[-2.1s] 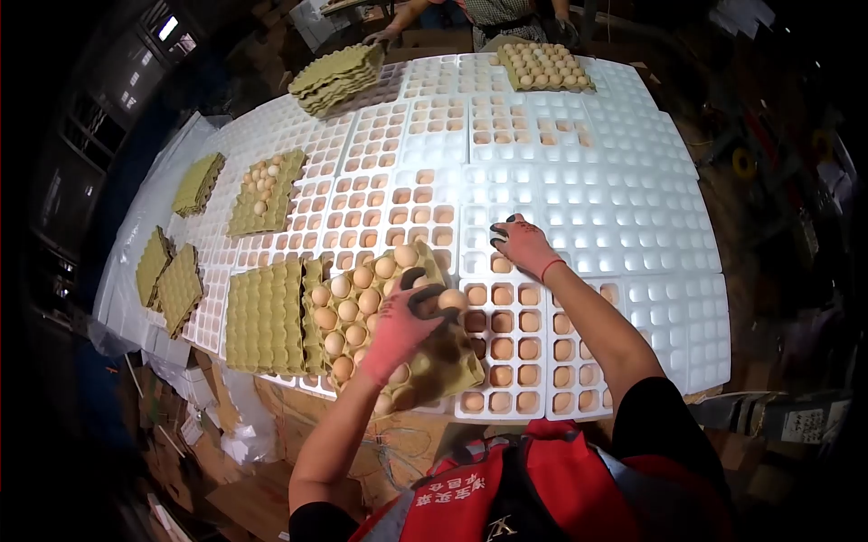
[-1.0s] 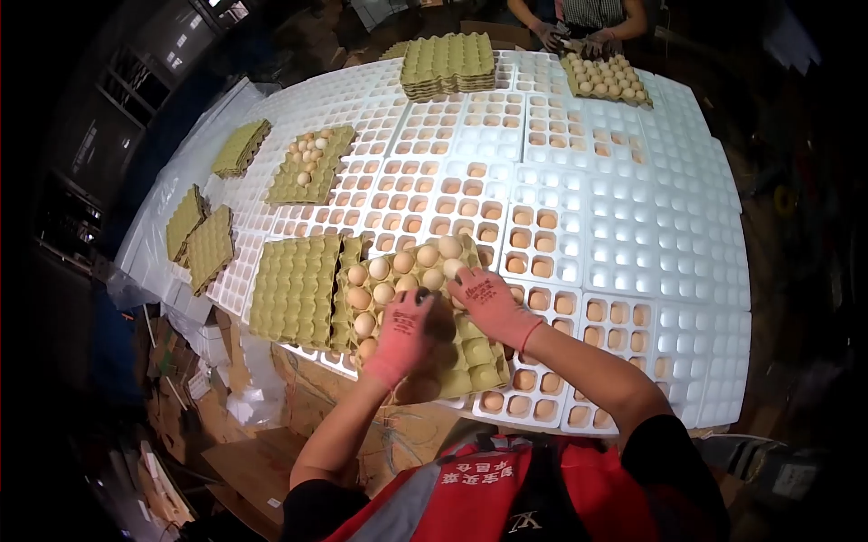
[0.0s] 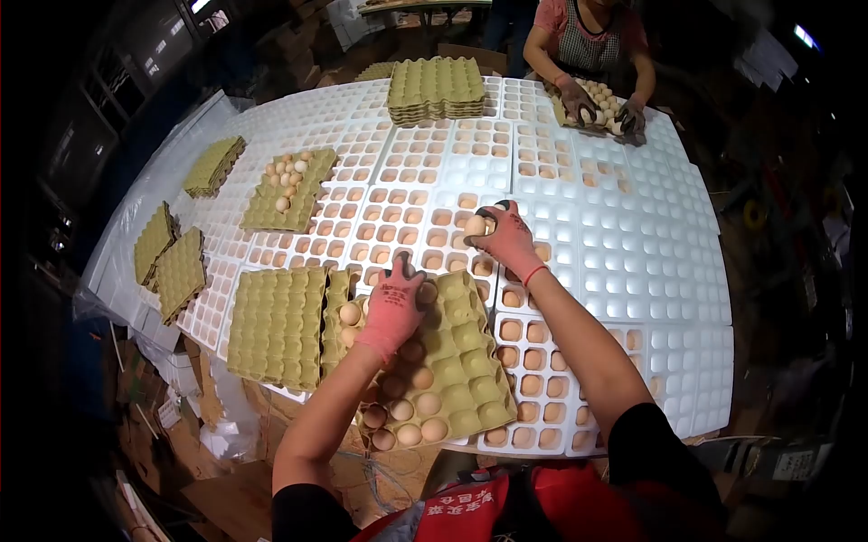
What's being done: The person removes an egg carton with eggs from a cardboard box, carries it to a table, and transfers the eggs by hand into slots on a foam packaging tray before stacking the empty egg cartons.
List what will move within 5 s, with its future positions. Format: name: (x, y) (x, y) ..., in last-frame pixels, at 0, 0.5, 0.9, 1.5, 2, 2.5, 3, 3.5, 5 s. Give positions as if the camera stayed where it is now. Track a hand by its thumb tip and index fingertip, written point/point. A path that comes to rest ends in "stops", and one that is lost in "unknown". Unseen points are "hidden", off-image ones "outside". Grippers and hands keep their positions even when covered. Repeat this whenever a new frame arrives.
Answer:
handful of brown eggs: (415, 285) (413, 247) (464, 220) (544, 190) hidden hidden hidden hidden hidden
handful of brown eggs: (479, 225) (471, 185) hidden hidden hidden hidden hidden hidden hidden
handful of brown eggs: hidden hidden hidden hidden hidden (406, 444) (391, 414) (393, 387) (582, 242)
handful of brown eggs: hidden hidden hidden hidden hidden (446, 422) (445, 381) (576, 305) hidden
left hand: (420, 302)/(422, 277) (412, 244)/(413, 244) (469, 221)/(464, 219) (555, 196)/(554, 182) (508, 440)/(509, 423) (401, 448)/(396, 430) (394, 424)/(389, 402) (402, 399)/(398, 381) (590, 256)/(587, 236)
right hand: (469, 246)/(478, 217) (462, 188)/(463, 177) (522, 219)/(526, 200) (592, 274)/(599, 259) (585, 282)/(587, 269) (441, 435)/(434, 409) (436, 400)/(427, 364) (569, 309)/(577, 287) (618, 293)/(621, 279)

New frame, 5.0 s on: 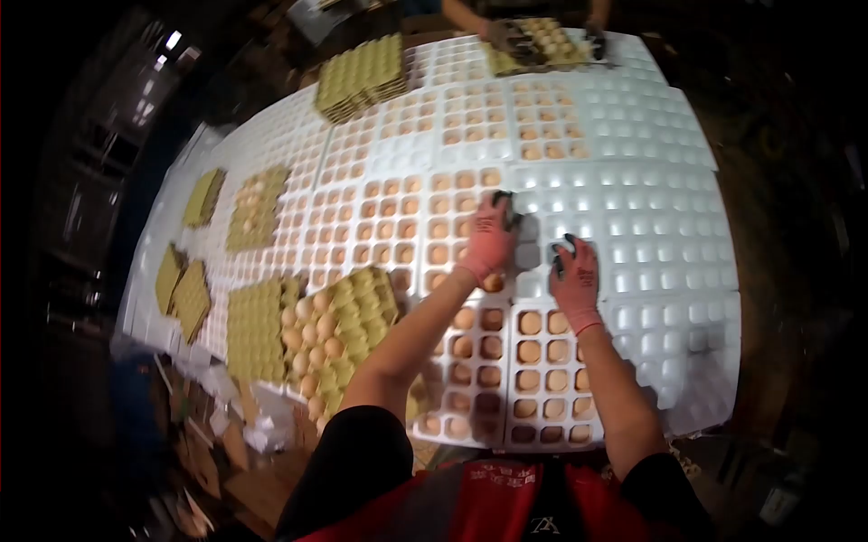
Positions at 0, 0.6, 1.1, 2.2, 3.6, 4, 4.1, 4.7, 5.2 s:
handful of brown eggs: hidden (305, 348) (298, 346) (499, 219) hidden hidden hidden hidden hidden
handful of brown eggs: hidden (303, 336) (310, 305) (576, 226) hidden hidden hidden hidden hidden
pale egg: hidden hidden hidden hidden (297, 310) (228, 237) (220, 247) stops
handful of brown eggs: hidden hidden hidden hidden hidden hidden hidden (280, 418) (278, 401)
handful of brown eggs: hidden hidden hidden hidden hidden hidden hidden (301, 420) (282, 358)
left hand: (512, 226)/(505, 204) (323, 364)/(314, 351) (303, 364)/(301, 348) (504, 228)/(496, 220) (295, 318)/(282, 297) (228, 237)/(232, 234) (219, 255)/(226, 249) (287, 421)/(280, 405) (286, 407)/(283, 390)
right hand: (557, 266)/(559, 249) (315, 342)/(305, 329) (312, 315)/(315, 292) (565, 232)/(571, 213) (344, 366)/(328, 351) (307, 421)/(295, 406) (295, 427)/(283, 408) (302, 423)/(302, 404) (293, 368)/(291, 366)

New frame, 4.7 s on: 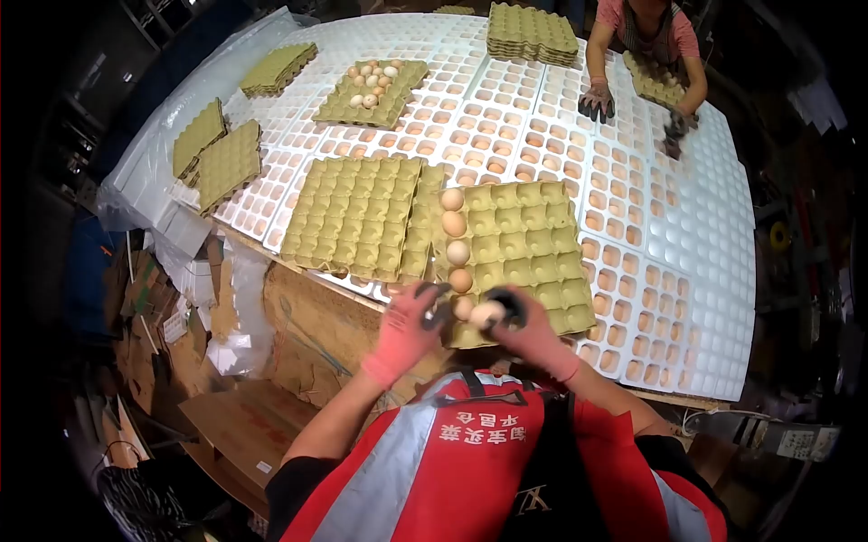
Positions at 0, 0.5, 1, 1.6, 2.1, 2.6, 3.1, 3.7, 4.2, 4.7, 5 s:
green pulp egg carton: (513, 260) (513, 260) (513, 260) (513, 260) (513, 260) (513, 260) (519, 256) (353, 194) (349, 211) (358, 212) (358, 212)
green pulp egg carton: hidden hidden hidden hidden hidden hidden hidden (510, 269) (510, 269) (558, 282) (622, 297)
handful of brown eggs: (439, 312) (439, 288) (410, 215) (474, 181) (674, 225) (692, 212) hidden hidden hidden hidden hidden
handful of brown eggs: (486, 314) (455, 236) (452, 209) (670, 253) (683, 234) hidden hidden hidden hidden hidden hidden
left hand: (450, 315)/(452, 291) (455, 296)/(454, 274) (413, 224)/(420, 209) (476, 192)/(476, 170) (679, 231)/(671, 219) (694, 222)/(698, 211) (594, 225)/(591, 199) (348, 268)/(327, 265) (362, 260)/(347, 254) (495, 310)/(485, 299) (573, 314)/(565, 290)
right hand: (495, 316)/(491, 294) (473, 251)/(463, 249) (464, 233)/(456, 203) (666, 258)/(680, 248) (682, 237)/(684, 227) (701, 290)/(708, 278) (701, 291)/(707, 277) (594, 271)/(599, 243) (597, 306)/(604, 287) (609, 302)/(630, 286) (664, 336)/(676, 319)

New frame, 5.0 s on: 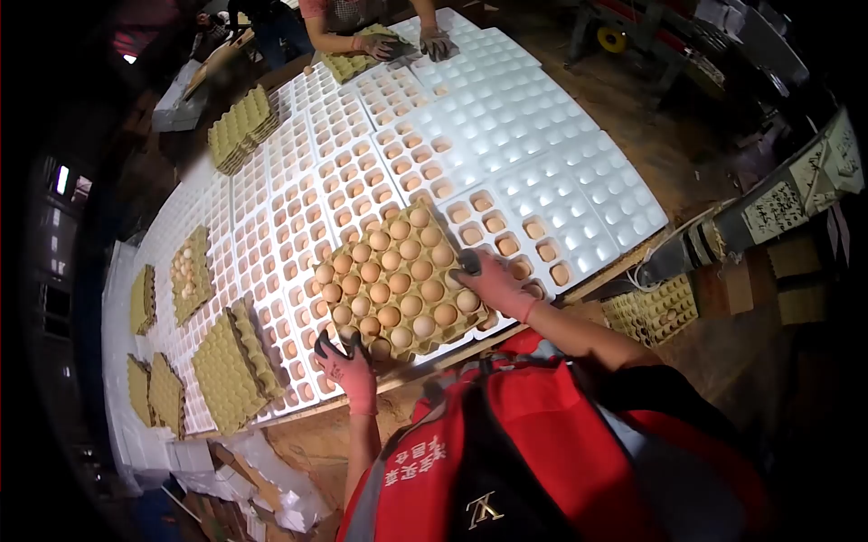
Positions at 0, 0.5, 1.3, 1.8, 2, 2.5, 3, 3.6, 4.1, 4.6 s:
handful of brown eggs: hidden (416, 309) (406, 255) (488, 213) (532, 199) (562, 160) (551, 173) hidden hidden hidden
handful of brown eggs: hidden (461, 272) (508, 192) (517, 162) hidden hidden hidden hidden hidden hidden
handful of brown eggs: hidden hidden hidden hidden hidden hidden hidden (420, 214) (426, 270) (417, 317)
handful of brown eggs: hidden hidden hidden hidden hidden hidden hidden (392, 230) (384, 224) (380, 322)
left hand: (356, 337)/(332, 328) (437, 312)/(424, 299) (421, 282)/(415, 258) (487, 212)/(487, 218) (539, 203)/(526, 191) (566, 173)/(567, 157) (570, 198)/(568, 173) (411, 260)/(402, 238) (394, 229)/(389, 218) (394, 346)/(396, 327)
right hand: (456, 280)/(463, 250) (468, 286)/(459, 258) (508, 218)/(506, 193) (517, 175)/(511, 159) (538, 167)/(539, 154) (618, 201)/(619, 189) (597, 166)/(593, 152) (426, 222)/(419, 203) (431, 275)/(415, 259) (431, 330)/(426, 311)

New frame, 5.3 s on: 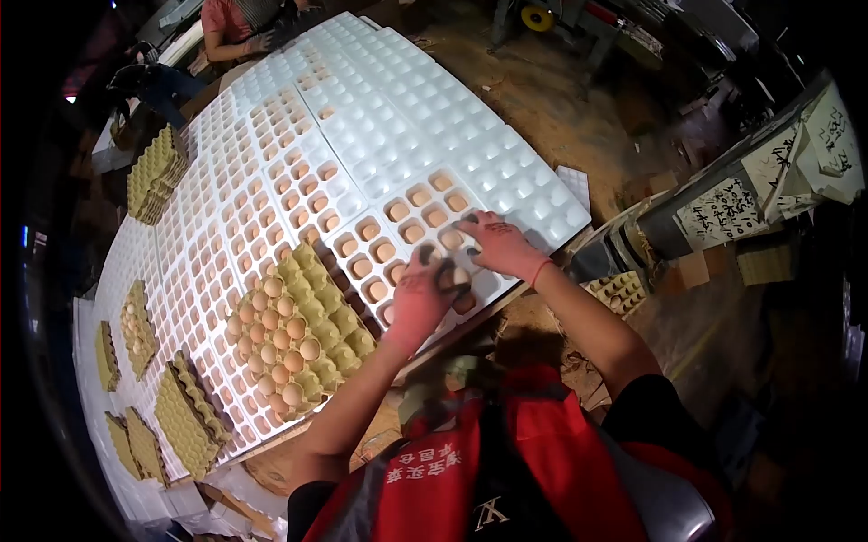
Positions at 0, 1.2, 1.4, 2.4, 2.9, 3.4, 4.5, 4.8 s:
handful of brown eggs: hidden (274, 363) (257, 369) (256, 279) (319, 172) (397, 157) hidden hidden
handful of brown eggs: hidden hidden (292, 348) (343, 205) (350, 145) hidden hidden hidden
handful of brown eggs: hidden hidden hidden hidden hidden hidden (258, 402) (265, 380)
left hand: (458, 286)/(452, 260) (296, 382)/(285, 359) (265, 369)/(263, 363) (252, 282)/(263, 281) (336, 182)/(331, 166) (415, 170)/(409, 143) (265, 397)/(257, 384) (271, 385)/(260, 370)
right hand: (473, 252)/(460, 228) (331, 345)/(313, 329) (297, 363)/(292, 341) (341, 207)/(342, 183) (345, 150)/(345, 136) (428, 146)/(426, 130) (241, 304)/(221, 293) (244, 305)/(230, 295)

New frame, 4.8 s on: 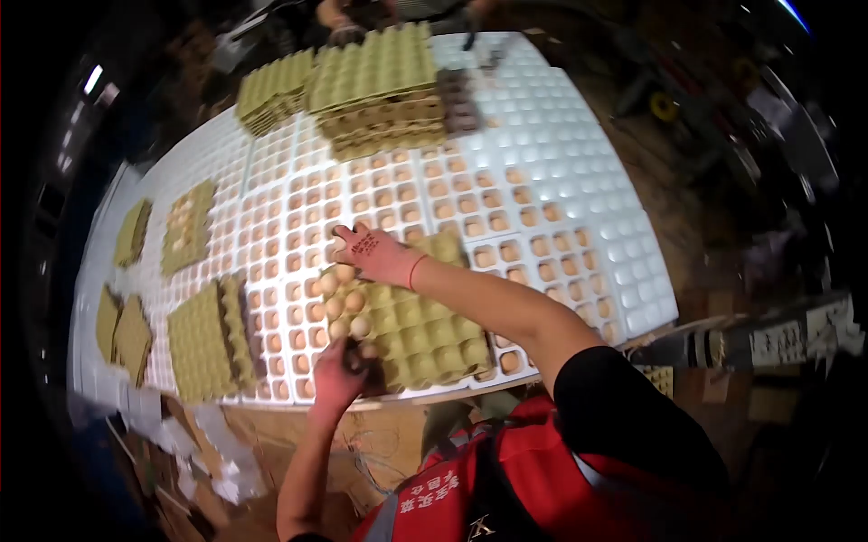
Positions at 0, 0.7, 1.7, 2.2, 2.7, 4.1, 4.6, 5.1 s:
handful of brown eggs: (340, 249) (571, 180) hidden hidden hidden hidden hidden hidden
handful of brown eggs: (355, 354) (353, 310) (543, 147) hidden hidden hidden hidden hidden
handful of brown eggs: hidden hidden hidden hidden (336, 381) (393, 253) (463, 149) (539, 120)
handful of brown eggs: hidden hidden hidden hidden (340, 284) (504, 129) hidden hidden
left hand: (362, 361)/(354, 341) (358, 334)/(361, 313) (550, 159)/(551, 138) (451, 357)/(446, 335) (344, 393)/(333, 373) (389, 248)/(394, 254) (481, 167)/(474, 154) (549, 122)/(546, 111)
right hand: (364, 269)/(352, 252) (565, 182)/(566, 166) (566, 193)/(568, 178) (549, 194)/(547, 179) (340, 299)/(331, 289) (494, 135)/(496, 125) (554, 171)/(558, 155) (571, 190)/(576, 177)

